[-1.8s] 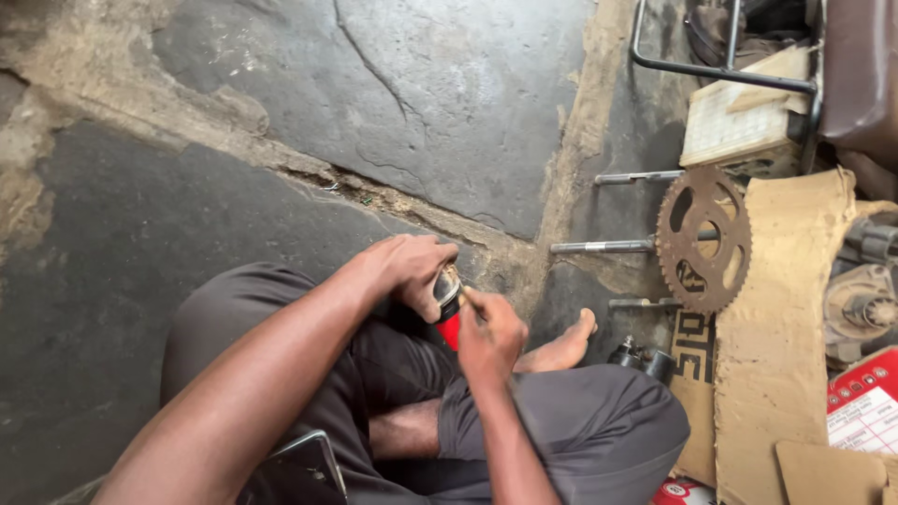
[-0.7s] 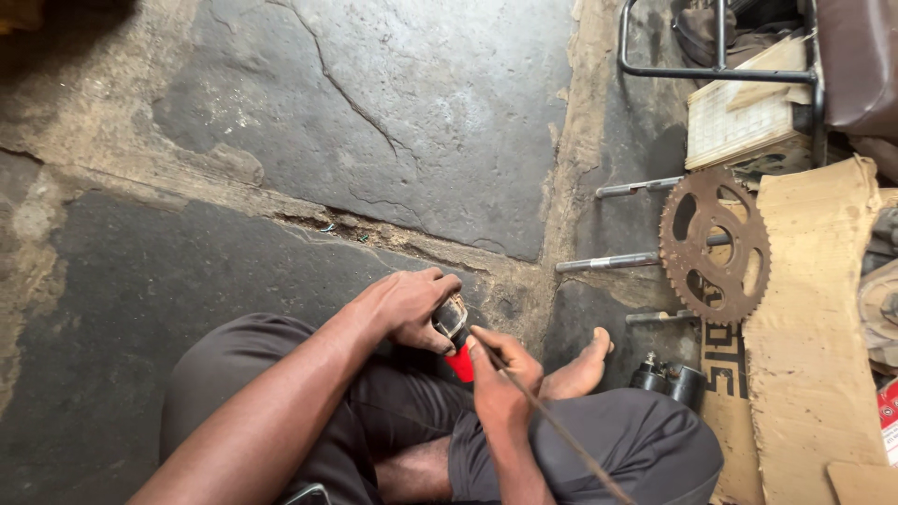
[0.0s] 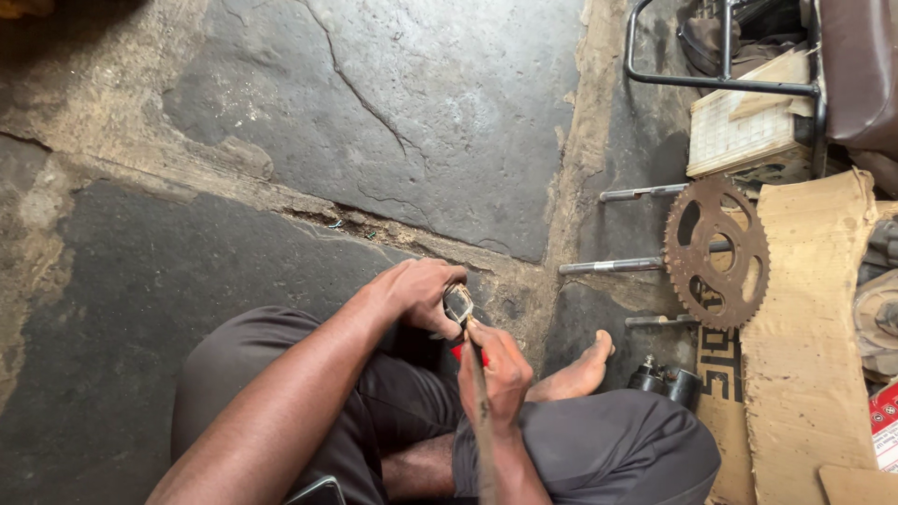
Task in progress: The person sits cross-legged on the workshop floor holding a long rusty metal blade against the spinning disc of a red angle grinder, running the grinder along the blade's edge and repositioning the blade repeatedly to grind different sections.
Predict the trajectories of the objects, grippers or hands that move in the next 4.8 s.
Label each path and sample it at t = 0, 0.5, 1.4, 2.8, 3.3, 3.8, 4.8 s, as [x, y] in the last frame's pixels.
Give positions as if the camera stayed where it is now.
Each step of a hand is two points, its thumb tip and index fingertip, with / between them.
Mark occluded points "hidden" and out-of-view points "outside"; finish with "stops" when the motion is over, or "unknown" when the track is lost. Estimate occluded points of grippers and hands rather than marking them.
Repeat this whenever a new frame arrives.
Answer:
red and black angle grinder: [459, 311] [469, 319] [468, 317] [469, 336] [463, 315] stops
long rusty saw blade: [481, 418] [498, 417] [495, 419] [563, 420] [490, 420] [490, 419] [503, 417]
right hand: [470, 340]/[472, 328] [481, 344]/[481, 331] [477, 344]/[477, 336] [489, 332]/[493, 321] [475, 341]/[477, 330] stops

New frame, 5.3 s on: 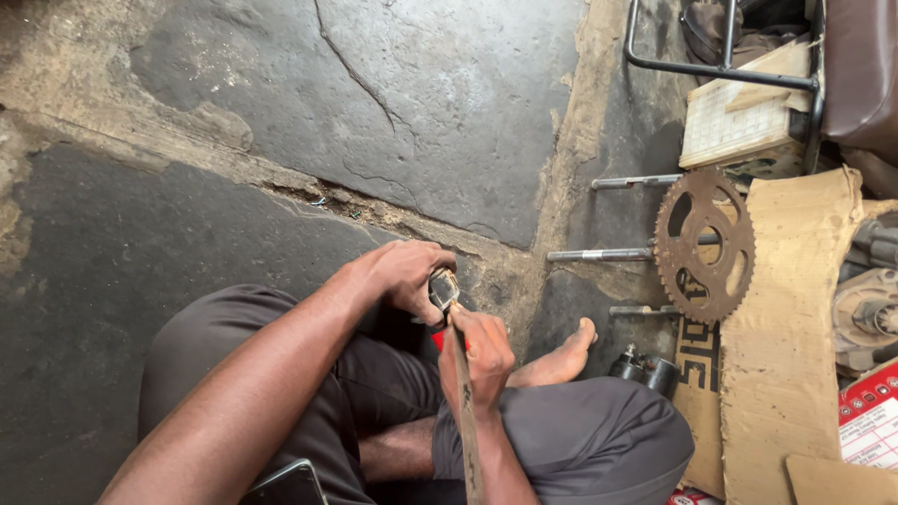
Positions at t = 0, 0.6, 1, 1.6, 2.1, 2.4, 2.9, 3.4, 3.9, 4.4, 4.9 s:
red and black angle grinder: [443, 299] [444, 314] [449, 325] [445, 335] [438, 314] [448, 318] [454, 321] [447, 313] [447, 313] [436, 291] [426, 293]
long rusty saw blade: [466, 407] [477, 327] [581, 401] [555, 380] [509, 395] [547, 397] [576, 321] [579, 340] [595, 285] [528, 235] [544, 247]
left hand: [434, 322]/[450, 271] [429, 322]/[448, 274] [429, 325]/[448, 274] [416, 357]/[442, 285] [421, 337]/[443, 274] [427, 328]/[451, 268] [430, 323]/[458, 263] [426, 323]/[455, 264] [419, 322]/[442, 259] [416, 307]/[431, 238] [411, 303]/[438, 248]
right hand: [454, 326]/[453, 316] [463, 314]/[467, 302] [477, 307]/[482, 298] [482, 325]/[487, 314] [451, 320]/[456, 305] [466, 308]/[473, 296] [473, 301]/[477, 289] [480, 294]/[484, 284] [495, 288]/[496, 277] [461, 282]/[461, 280] [440, 277]/[448, 282]

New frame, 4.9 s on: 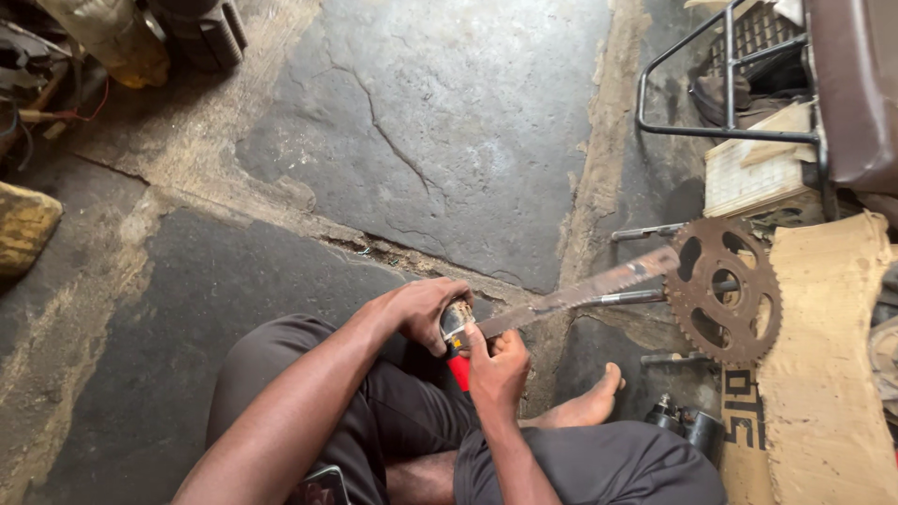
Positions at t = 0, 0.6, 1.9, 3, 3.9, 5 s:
red and black angle grinder: [457, 342] [467, 358] [465, 344] stops
long rusty saw blade: [568, 299] [591, 327] [595, 337] [597, 344] [592, 339] [592, 338]
right hand: [470, 326]/[477, 331] [487, 335]/[493, 347] [481, 336]/[486, 346] [479, 340]/[481, 350] [480, 338]/[479, 347] [494, 341]/[499, 343]

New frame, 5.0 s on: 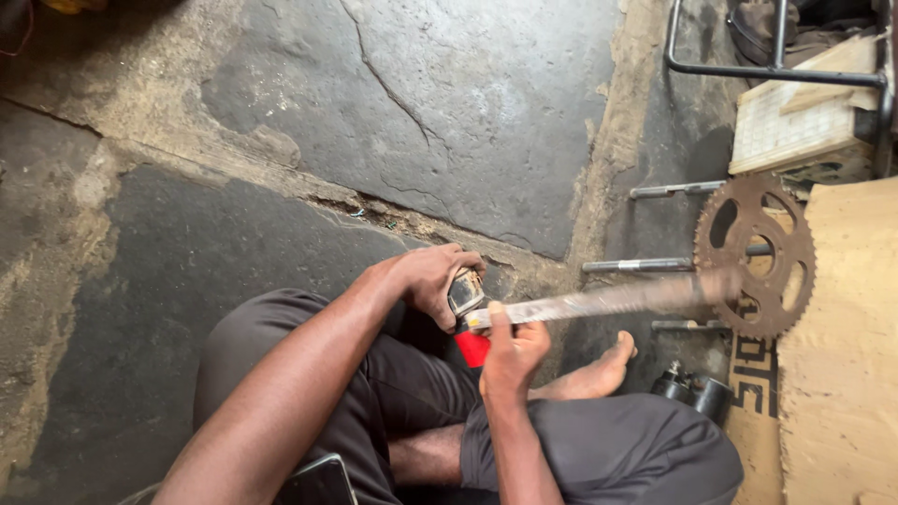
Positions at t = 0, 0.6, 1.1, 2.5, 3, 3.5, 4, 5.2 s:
long rusty saw blade: [603, 302] [607, 303] [616, 312] [597, 290] [599, 293] [603, 301] [602, 309] [639, 310]
left hand: [445, 329]/[480, 271] [446, 339]/[478, 277] [450, 336]/[481, 276] [447, 332]/[480, 274] [447, 329]/[480, 270] [446, 329]/[479, 271] [446, 332]/[479, 273] [450, 329]/[469, 254]
right hand: [499, 304]/[504, 306] [492, 310]/[497, 307] [490, 308]/[496, 311] [487, 302]/[490, 310] [488, 302]/[491, 307] [488, 303]/[489, 309] [493, 305]/[493, 312] [509, 300]/[515, 284]

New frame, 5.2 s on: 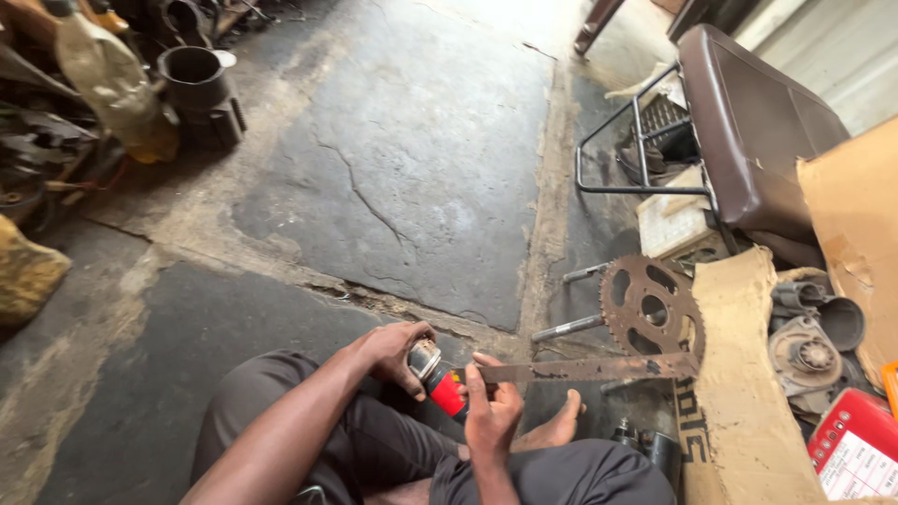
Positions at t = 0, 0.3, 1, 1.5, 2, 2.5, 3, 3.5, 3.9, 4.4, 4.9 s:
red and black angle grinder: [441, 382] [443, 375] [455, 362] [458, 367] [448, 374] [442, 365] [440, 365] stops
long rusty saw blade: [578, 370] [582, 381] [588, 374] [596, 369] [569, 355] [560, 354] [562, 358] [563, 346] [557, 344] [553, 341] [542, 327]
left hand: [422, 400]/[437, 335] [430, 395]/[432, 332] [449, 392]/[421, 331] [444, 395]/[434, 340] [446, 402]/[433, 345] [444, 393]/[425, 344] [440, 391]/[423, 345] stops
right hand: [471, 370]/[476, 357] [476, 383]/[479, 371] [486, 381]/[484, 375] [488, 367]/[498, 357] [469, 371]/[476, 370] [461, 366]/[472, 371] [461, 365]/[475, 381] [458, 367]/[471, 374] [459, 364]/[468, 368] [461, 362]/[468, 363] [455, 358]/[462, 366]

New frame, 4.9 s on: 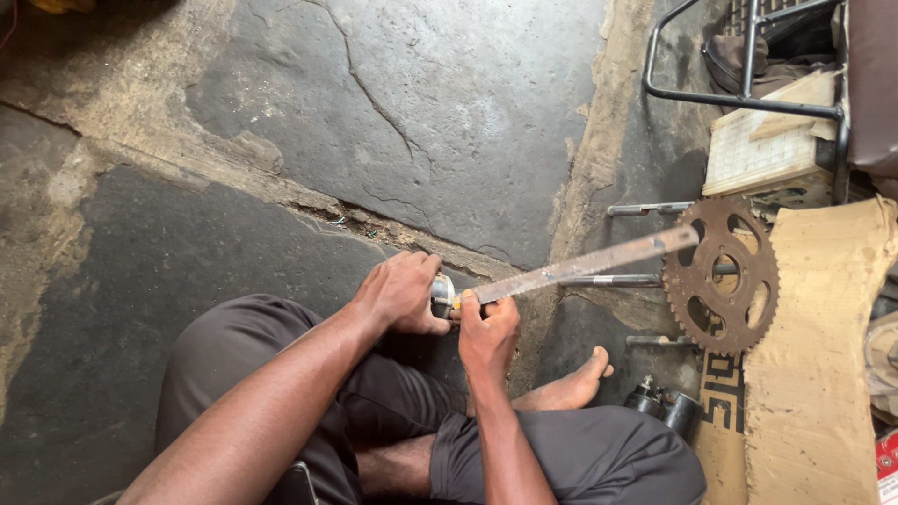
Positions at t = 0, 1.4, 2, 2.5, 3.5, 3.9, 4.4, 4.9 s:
long rusty saw blade: [575, 267] [581, 275] [580, 279] [582, 285] [584, 285] [585, 284] stops
right hand: [468, 292]/[475, 300] [470, 292]/[462, 316] [468, 294]/[460, 315] [469, 294]/[462, 312] stops

